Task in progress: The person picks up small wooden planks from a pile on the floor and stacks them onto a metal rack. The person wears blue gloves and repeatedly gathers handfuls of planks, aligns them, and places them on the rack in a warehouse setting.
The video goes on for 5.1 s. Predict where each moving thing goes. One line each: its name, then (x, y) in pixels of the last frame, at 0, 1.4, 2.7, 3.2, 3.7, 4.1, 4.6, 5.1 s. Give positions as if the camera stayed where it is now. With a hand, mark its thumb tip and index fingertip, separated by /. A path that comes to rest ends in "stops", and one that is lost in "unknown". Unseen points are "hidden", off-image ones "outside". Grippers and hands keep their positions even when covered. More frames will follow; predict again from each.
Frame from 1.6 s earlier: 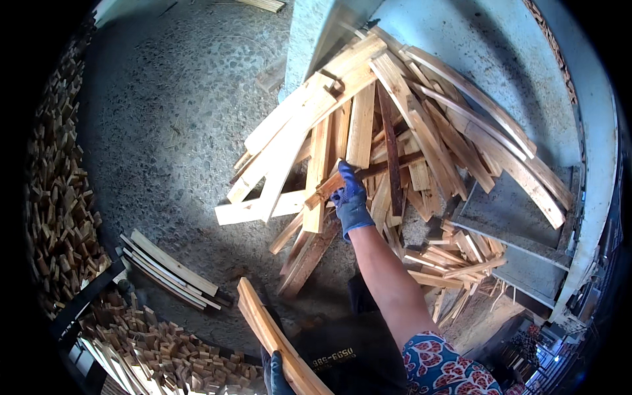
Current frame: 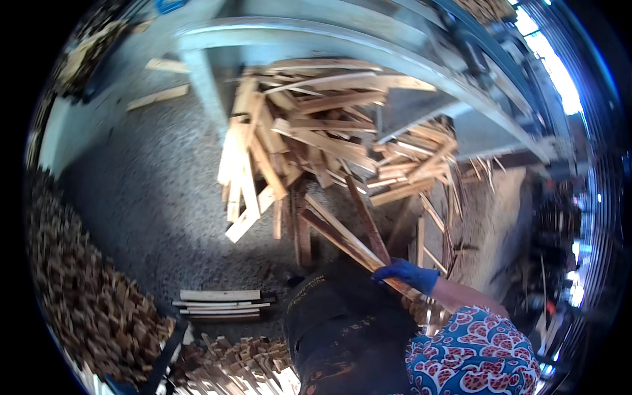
dark bark slat with a pale slat: (288, 138) (288, 138) (288, 138) (289, 147) (321, 198) (387, 236) hidden hidden
narrow wooden slat: hidden hidden hidden (272, 165) (290, 208) (375, 231) hidden hidden
long narrow pale plank: hidden hidden hidden hidden (299, 190) (299, 190) (299, 190) (325, 209)
left hand: (112, 379)/(107, 372) (296, 306)/(297, 303) (310, 293)/(312, 290) (306, 271)/(307, 268) (296, 232)/(291, 236) (404, 265)/(401, 273) (334, 247)/(331, 245) (338, 230)/(340, 229)
right hand: (374, 275)/(374, 278) (304, 205)/(306, 187) (289, 164)/(292, 152) (289, 161)/(285, 163) (341, 237)/(336, 237) (420, 270)/(418, 269) (350, 209)/(350, 191) (352, 248)/(348, 239)

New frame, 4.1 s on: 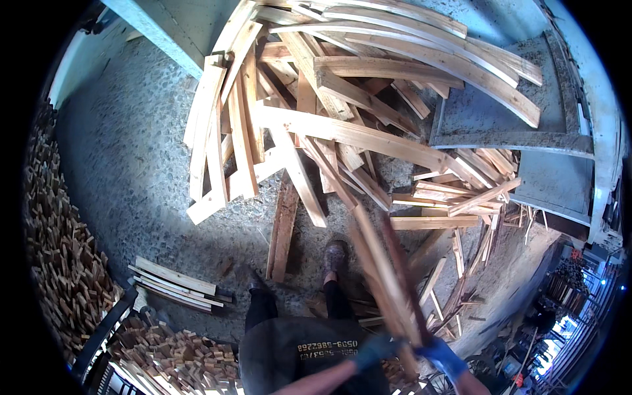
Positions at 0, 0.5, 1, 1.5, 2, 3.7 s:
long narrow pale plank: (299, 178) (299, 178) (319, 224) (285, 270) (237, 253) hidden
long broad pale plank: (365, 136) (365, 136) (365, 136) (325, 153) (215, 217) hidden
left hand: (398, 333)/(390, 335) (315, 280)/(314, 273) (325, 267)/(332, 260) (319, 315)/(323, 306) (262, 276)/(258, 256) (254, 158)/(248, 127)
right hand: (415, 345)/(414, 337) (359, 232)/(371, 203) (337, 299)/(339, 279) (365, 208)/(374, 192) (316, 240)/(322, 224) (293, 149)/(285, 141)

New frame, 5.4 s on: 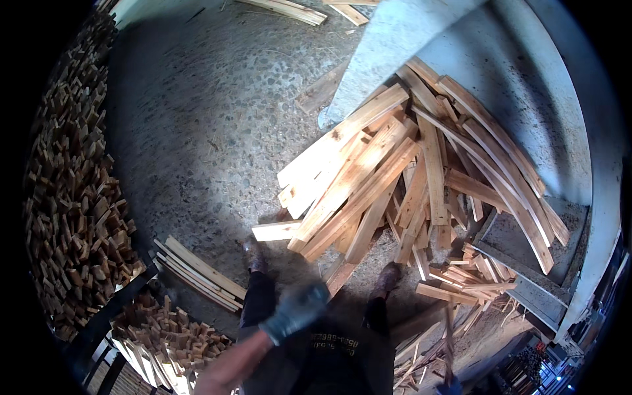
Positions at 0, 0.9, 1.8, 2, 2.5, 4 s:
large bundle of wooden planks: (354, 188) (358, 197) (402, 260) (407, 334) (369, 363) hidden
left hand: (326, 300)/(325, 296) (349, 214)/(332, 192) (409, 311)/(386, 278) (413, 371)/(391, 341) (364, 374)/(360, 364) unknown
right hand: (436, 379)/(441, 371) (388, 228)/(386, 222) (436, 290)/(435, 270) (444, 347)/(439, 333) (393, 358)/(390, 353) unknown

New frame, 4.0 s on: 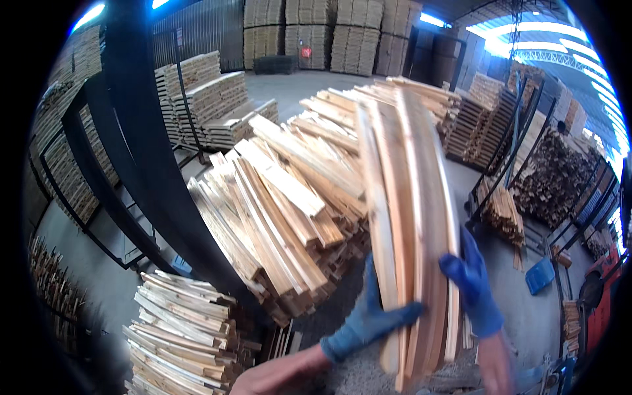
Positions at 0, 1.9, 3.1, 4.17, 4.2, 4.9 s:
left hand: (421, 299)/(384, 251) (356, 253)/(353, 220) outside outside outside outside
right hand: (442, 255)/(456, 225) outside outside outside outside outside

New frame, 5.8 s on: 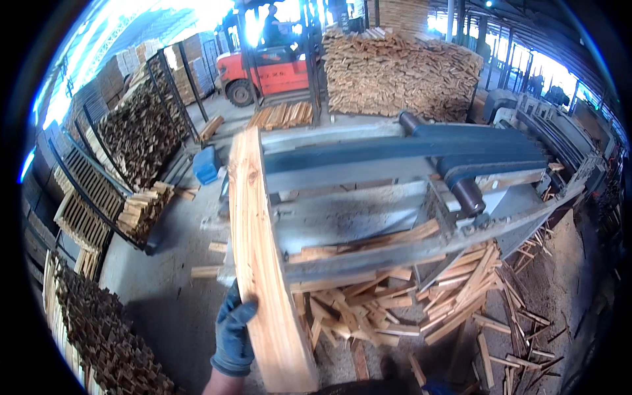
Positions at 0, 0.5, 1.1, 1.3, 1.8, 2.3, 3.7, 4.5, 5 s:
wide pale knotted plank: (262, 262) (331, 88) hidden hidden hidden hidden hidden hidden hidden
orange-toned wooden plank: (419, 373) (399, 380) (372, 388) outside (357, 351) (367, 292) hidden hidden hidden
handful of wooden planks: hidden hidden hidden hidden hidden (389, 241) (365, 389) outside outside
thin tapered wooden slat: hidden hidden hidden hidden hidden hidden hidden (322, 384) (314, 312)
left hand: (255, 305)/(255, 278) (382, 125)/(379, 114) outside outside/(369, 392) (374, 349)/(372, 345) (404, 284)/(406, 282) (365, 394)/(364, 391) outside outside
right hand: (419, 374)/(414, 374) (443, 345)/(439, 346) outside/(382, 385) outside/(353, 394) (405, 294)/(404, 280) (400, 231)/(405, 226) (364, 390)/(361, 389) (280, 352)/(284, 361) (279, 296)/(283, 300)

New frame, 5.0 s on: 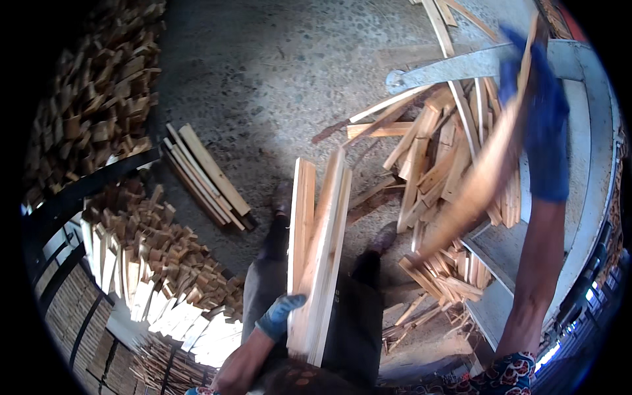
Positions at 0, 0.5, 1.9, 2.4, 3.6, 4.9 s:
handful of wooden planks: (316, 262) (264, 199) hidden hidden hidden hidden
pair of tan wooden slats: hidden hidden (526, 223) (511, 191) (484, 255) (501, 226)
long pale wooden planks: hidden hidden (475, 144) (475, 144) (463, 146) (489, 192)
left hand: (300, 300)/(309, 299) (274, 283)/(279, 256) (359, 217)/(355, 210) (422, 176)/(418, 169) (460, 186)/(472, 177) (427, 262)/(421, 250)
right hand: (501, 99)/(482, 99) (352, 205)/(346, 201) (417, 268)/(418, 257) (513, 221)/(528, 211) (465, 302)/(463, 289) (470, 263)/(470, 242)

